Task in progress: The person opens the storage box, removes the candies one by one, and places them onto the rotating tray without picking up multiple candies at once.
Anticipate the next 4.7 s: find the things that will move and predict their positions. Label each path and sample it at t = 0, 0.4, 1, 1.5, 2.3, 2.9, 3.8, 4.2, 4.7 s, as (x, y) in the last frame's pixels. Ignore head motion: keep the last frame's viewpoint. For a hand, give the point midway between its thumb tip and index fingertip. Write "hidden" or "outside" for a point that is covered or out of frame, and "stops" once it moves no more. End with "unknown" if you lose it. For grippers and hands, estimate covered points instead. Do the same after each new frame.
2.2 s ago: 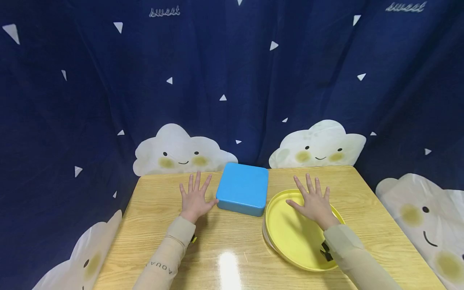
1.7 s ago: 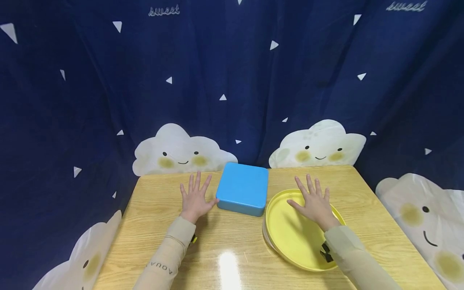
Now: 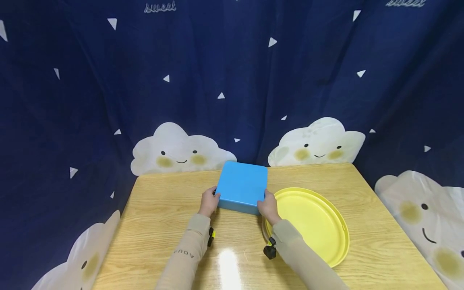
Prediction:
blue square storage box base: (241, 194) (240, 194) (236, 200) (233, 207) (232, 220) (232, 227) (232, 234) stops
blue square lid: (242, 183) (241, 183) (236, 189) (233, 195) (232, 209) (232, 216) (232, 224) stops
left hand: (220, 189) (219, 191) (214, 198) (211, 208) (209, 225) (207, 234) (206, 244) (206, 242) (208, 223)
right hand: (266, 195) (265, 195) (260, 199) (258, 205) (258, 218) (259, 226) (260, 235) (260, 232) (257, 215)

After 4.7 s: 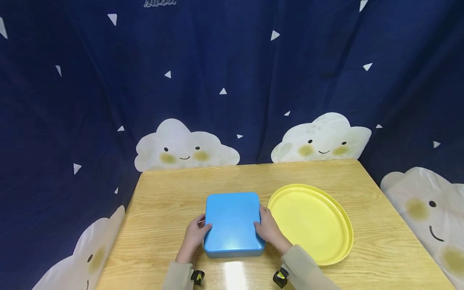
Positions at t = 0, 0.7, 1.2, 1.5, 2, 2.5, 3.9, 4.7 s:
blue square lid: (233, 221) (234, 221) (234, 221) (234, 221) (234, 221) (235, 220) (234, 221) (219, 223)
left hand: (210, 219) (210, 208) (210, 208) (210, 208) (210, 208) (210, 207) (209, 210) (195, 217)
right hand: (259, 212) (257, 205) (258, 205) (259, 205) (259, 206) (259, 204) (260, 205) (247, 211)

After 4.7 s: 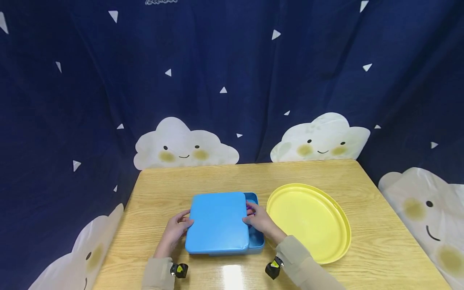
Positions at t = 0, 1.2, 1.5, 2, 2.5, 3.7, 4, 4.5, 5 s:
blue square lid: (218, 222) (175, 230) (169, 230) (168, 225) (170, 226) stops
left hand: (194, 215) (152, 231) (147, 232) (149, 227) unknown
right hand: (247, 210) (204, 220) (195, 219) (187, 218) (186, 221) (186, 220) (181, 217) (204, 205) (222, 219)

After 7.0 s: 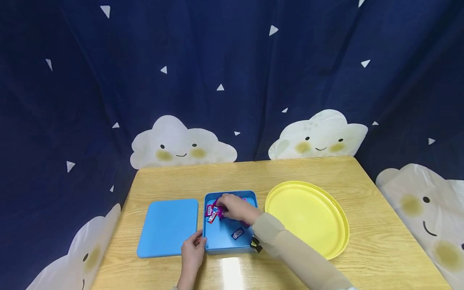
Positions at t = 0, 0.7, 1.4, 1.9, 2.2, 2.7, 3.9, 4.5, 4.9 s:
purple wrapped candy: (221, 212) (267, 188) (299, 191) (306, 196) (307, 196) (307, 196) (311, 201) stops
right hand: (222, 210) (269, 188) (301, 192) (308, 197) (309, 198) (308, 199) (256, 185) (233, 204) (229, 219)

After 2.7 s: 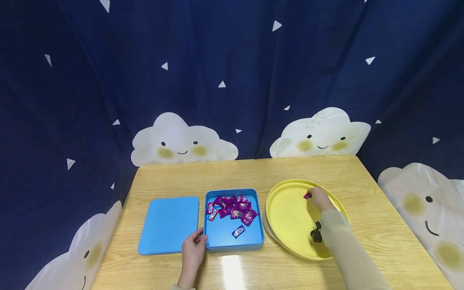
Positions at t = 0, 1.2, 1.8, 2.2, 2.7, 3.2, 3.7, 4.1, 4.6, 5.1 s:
dark blue and white wrapped candy: (239, 231) (239, 231) (239, 231) (239, 231) (239, 231) (237, 233) (236, 233) (235, 232) (234, 232) (226, 206)
right hand: (310, 198) (258, 184) (234, 202) (230, 217) (230, 227) (231, 230) (232, 230) (233, 231) (234, 233) (232, 213)

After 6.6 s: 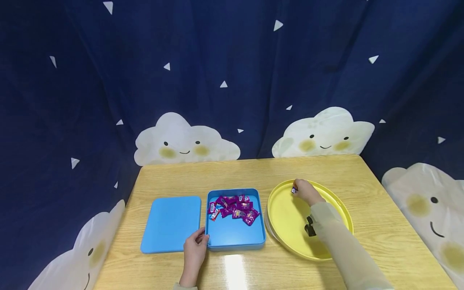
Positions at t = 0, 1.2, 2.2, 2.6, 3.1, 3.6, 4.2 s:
right hand: (295, 192) (300, 195) (270, 177) (251, 186) (232, 203) (234, 212) (233, 212)

